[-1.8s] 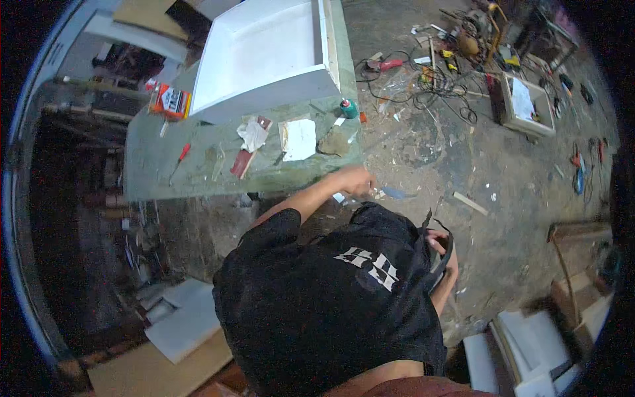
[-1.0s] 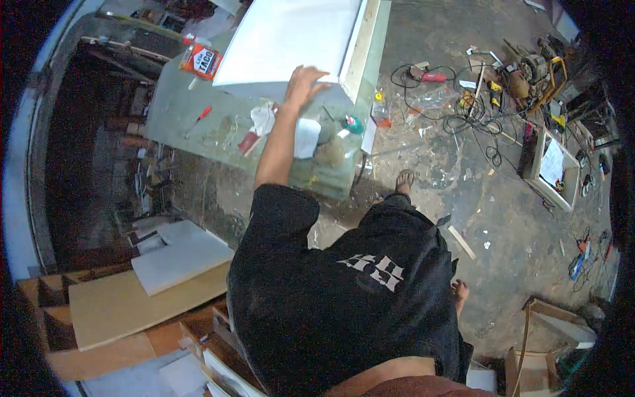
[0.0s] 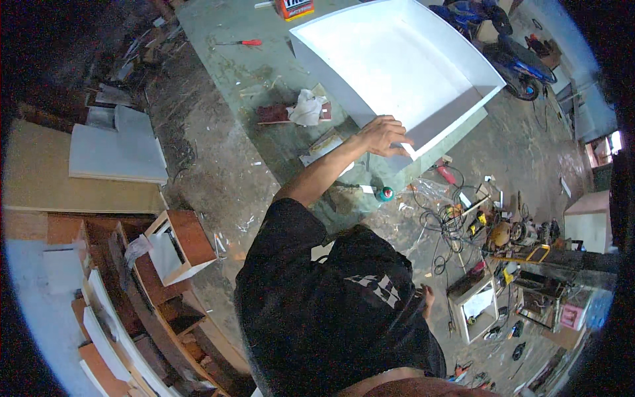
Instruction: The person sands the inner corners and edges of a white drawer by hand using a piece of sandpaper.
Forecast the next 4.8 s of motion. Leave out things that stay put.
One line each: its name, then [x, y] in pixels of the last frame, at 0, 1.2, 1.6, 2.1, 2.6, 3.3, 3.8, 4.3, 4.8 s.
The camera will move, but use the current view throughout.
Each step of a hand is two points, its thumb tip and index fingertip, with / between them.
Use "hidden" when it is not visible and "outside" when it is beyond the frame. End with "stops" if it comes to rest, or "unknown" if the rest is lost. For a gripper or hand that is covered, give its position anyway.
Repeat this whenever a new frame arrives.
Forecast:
left hand: [406, 156]/[410, 144] [402, 159]/[401, 143] [400, 153]/[402, 140] [438, 90]/[426, 87] [432, 58]/[416, 70] [433, 71]/[416, 75] [389, 112]/[376, 118] [389, 125]/[384, 123] [378, 120]/[368, 121]
right hand: [424, 284]/[422, 283] [413, 283]/[409, 282] [412, 281]/[409, 281] [395, 296]/[392, 295] [411, 289]/[407, 289] [397, 297]/[394, 296] [394, 296]/[391, 295] [432, 280]/[428, 279] [426, 265]/[424, 266]

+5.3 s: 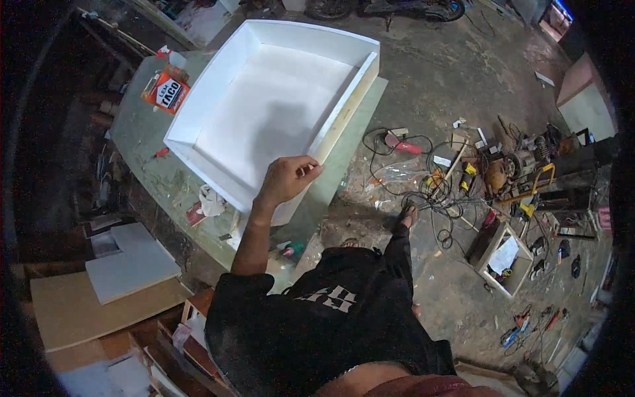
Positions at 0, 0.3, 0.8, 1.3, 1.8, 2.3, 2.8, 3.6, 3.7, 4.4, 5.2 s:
left hand: [320, 169]/[314, 167] [372, 107]/[365, 110] [346, 56]/[314, 62] [341, 50]/[319, 50] [329, 47]/[326, 58] [327, 52]/[333, 64] [298, 38]/[292, 40] [268, 40]/[273, 42] [264, 41]/[269, 43] [268, 40]/[266, 43] [263, 39]/[271, 42]
right hand: [410, 296]/[408, 296] [449, 271]/[445, 269] [489, 220]/[486, 221] [488, 167]/[485, 169] [460, 40]/[458, 41] [418, 41]/[419, 45] [338, 18]/[339, 22] [287, 25]/[292, 28] [283, 26]/[288, 28] [281, 34]/[282, 37] [285, 33]/[286, 36]

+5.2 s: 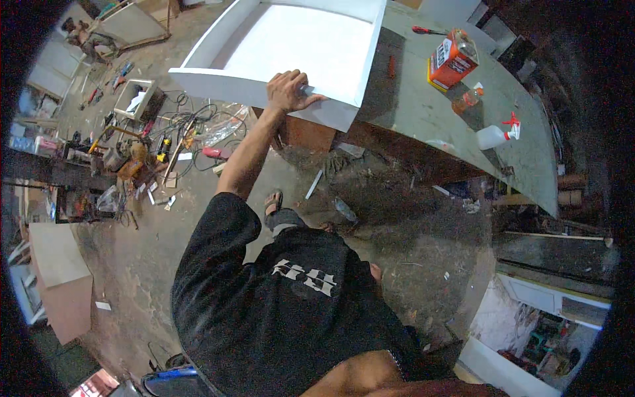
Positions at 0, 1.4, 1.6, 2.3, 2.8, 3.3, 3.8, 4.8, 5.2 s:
white drawer: [290, 55] [290, 55] [290, 55] [290, 55] [307, 46] [263, 25] [251, 38] outside outside
left hand: [324, 97]/[304, 85] [362, 107]/[345, 77] [356, 104]/[347, 78] [352, 102]/[334, 94] [334, 108]/[321, 96] [267, 51]/[256, 20] [192, 28]/[186, 12] outside outside
right hand: [371, 263]/[369, 261] [371, 262]/[369, 259] [363, 267]/[361, 264] [362, 259]/[361, 254] [372, 249]/[368, 246] [340, 102]/[334, 93] [323, 25]/[320, 28] outside outside

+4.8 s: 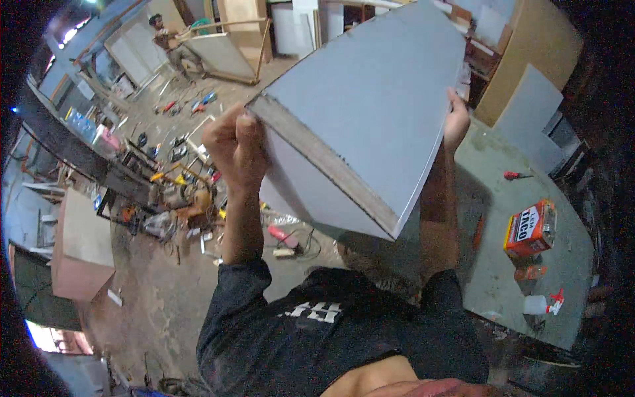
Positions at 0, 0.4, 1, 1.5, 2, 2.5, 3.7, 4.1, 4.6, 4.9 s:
white drawer: [357, 124] [356, 117] [375, 119] [379, 138] [378, 165] [381, 173] [366, 192] [362, 199] [361, 205] [361, 207]
left hand: [238, 119]/[253, 132] [248, 106]/[264, 111] [275, 116]/[290, 120] [350, 149]/[367, 157] [426, 261]/[422, 230] [417, 288]/[422, 265] [393, 310]/[403, 303] [398, 311]/[406, 303] [401, 308]/[411, 301] [401, 308]/[412, 301]
right hand: [444, 92]/[438, 85] [441, 77]/[440, 69] [447, 92]/[447, 80] [472, 136]/[467, 119] [465, 199]/[457, 188] [456, 248]/[450, 238] [450, 246]/[439, 236] [455, 246]/[448, 240] [459, 245]/[459, 236] [446, 258]/[456, 247]

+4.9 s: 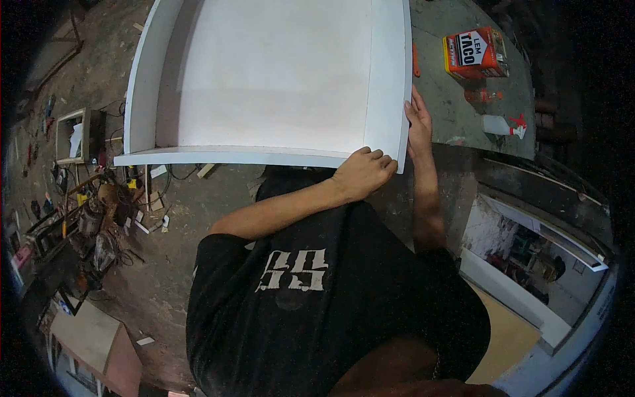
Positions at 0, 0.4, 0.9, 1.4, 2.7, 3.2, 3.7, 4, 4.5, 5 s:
white drawer: [270, 79] [268, 86] [271, 94] [279, 84] [273, 67] [275, 65] [275, 64] [276, 57] [286, 42] [283, 28]
left hand: [380, 176]/[389, 164] [379, 179]/[390, 166] [369, 179]/[384, 162] [158, 152]/[146, 129] [183, 152]/[165, 116] [182, 155]/[173, 120] [179, 160]/[174, 125] [186, 158]/[178, 122] [200, 161]/[189, 124] [162, 145]/[160, 129]
right hand: [406, 102]/[409, 85] [409, 131]/[411, 116] [410, 153]/[409, 141] [390, 164]/[408, 150] [160, 157]/[159, 138] [155, 155]/[167, 139] [156, 154]/[175, 148] [160, 151]/[177, 146] [167, 154]/[190, 147] [176, 120]/[192, 100]

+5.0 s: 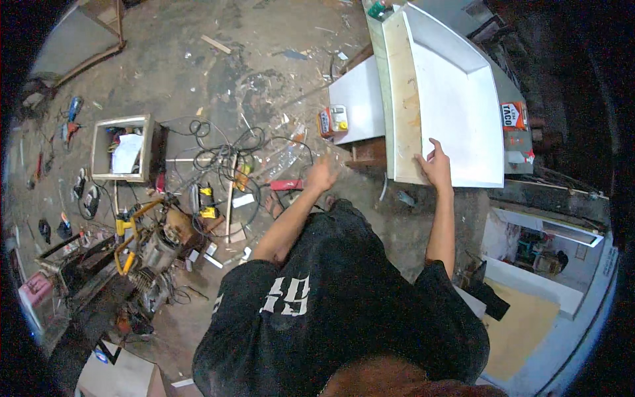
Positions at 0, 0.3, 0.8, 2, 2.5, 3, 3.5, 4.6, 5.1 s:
small green glue bottle: [378, 11] [378, 11] [378, 11] outside [419, 0] [473, 56] [474, 51] stops
red-handled file: hidden hidden hidden [487, 77] [487, 77] [487, 77] [487, 77] [505, 50] outside
left hand: [340, 172]/[329, 156] [275, 168]/[262, 160] [287, 112]/[279, 112] outside outside [433, 7]/[433, 11] [482, 62]/[487, 71] [494, 51]/[497, 55] outside
right hand: [417, 158]/[428, 147] [418, 154]/[430, 151] [425, 84]/[430, 93] outside/[398, 0] [411, 0]/[417, 12] [468, 57]/[467, 68] [455, 39]/[454, 42] outside outside

